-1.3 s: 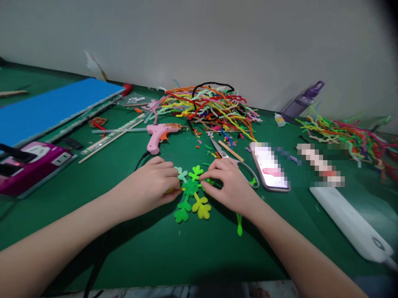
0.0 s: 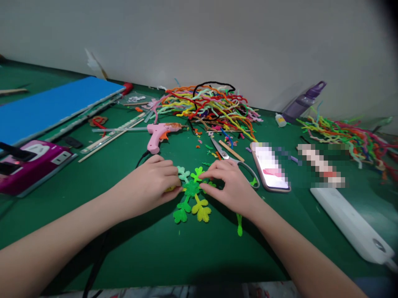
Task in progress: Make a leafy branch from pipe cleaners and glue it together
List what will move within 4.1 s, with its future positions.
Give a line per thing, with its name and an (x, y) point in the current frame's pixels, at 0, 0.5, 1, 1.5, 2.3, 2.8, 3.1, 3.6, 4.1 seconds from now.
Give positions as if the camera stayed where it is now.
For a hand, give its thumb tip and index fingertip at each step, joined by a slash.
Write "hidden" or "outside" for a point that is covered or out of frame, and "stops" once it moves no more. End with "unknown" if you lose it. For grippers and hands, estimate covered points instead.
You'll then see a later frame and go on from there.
left hand: (182, 188)/(175, 191) (181, 186)/(187, 182) (181, 185)/(185, 185) (181, 184)/(186, 185) (182, 186)/(182, 186) stops
right hand: (202, 185)/(200, 181) (203, 193)/(194, 196) (202, 198)/(188, 196) (202, 197)/(186, 196) (208, 193)/(200, 201) (204, 193)/(196, 192) (194, 207)/(187, 203) (198, 197)/(190, 189) (193, 207)/(190, 197)

